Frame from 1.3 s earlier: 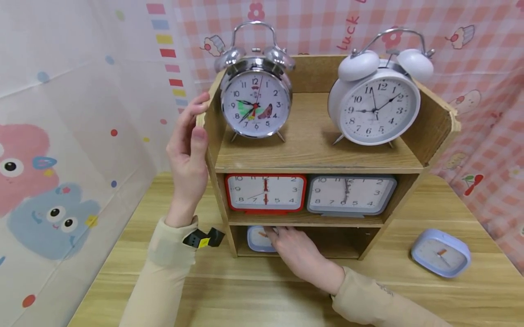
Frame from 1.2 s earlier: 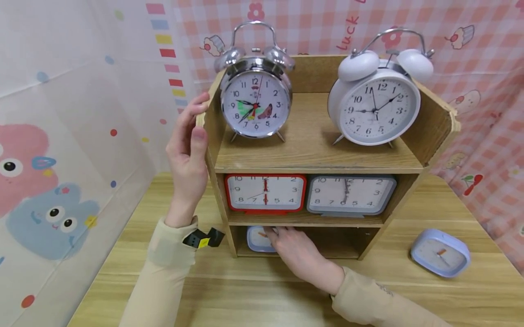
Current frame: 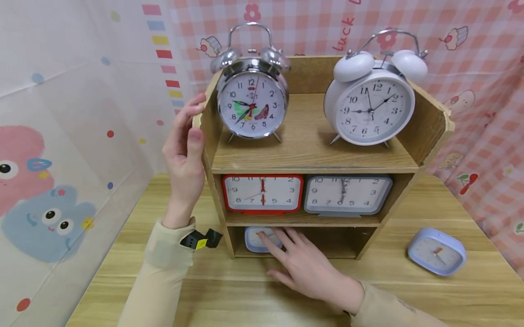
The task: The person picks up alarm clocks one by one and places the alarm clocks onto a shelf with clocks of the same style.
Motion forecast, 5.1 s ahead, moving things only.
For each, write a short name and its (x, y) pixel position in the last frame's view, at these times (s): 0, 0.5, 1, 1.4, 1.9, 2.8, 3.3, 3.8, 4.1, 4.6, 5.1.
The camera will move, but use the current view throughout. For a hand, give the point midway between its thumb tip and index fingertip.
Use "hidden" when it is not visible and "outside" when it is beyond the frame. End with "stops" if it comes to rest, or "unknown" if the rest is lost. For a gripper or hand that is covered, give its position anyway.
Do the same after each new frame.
right hand: (261, 249) (268, 261) (287, 269) (310, 265) (362, 246) (423, 223) (426, 228) (423, 234) (424, 236) (426, 240) (421, 244)

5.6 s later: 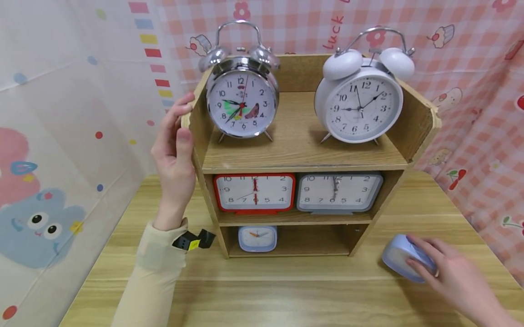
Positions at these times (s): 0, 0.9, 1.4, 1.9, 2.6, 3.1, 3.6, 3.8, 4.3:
small periwinkle blue square alarm clock: (409, 259) (382, 267) (366, 270) (352, 270) (336, 260) (329, 250) (325, 244) (323, 242) (322, 240)
right hand: (399, 246) (373, 258) (357, 262) (343, 262) (328, 254) (322, 245) (317, 240) stops

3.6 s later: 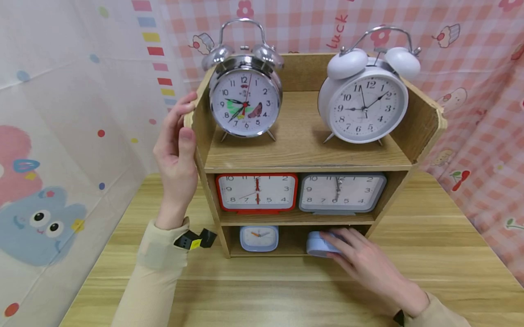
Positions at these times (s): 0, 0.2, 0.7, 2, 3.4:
right hand: (319, 240) (319, 239) (318, 236) (322, 229) (322, 229)

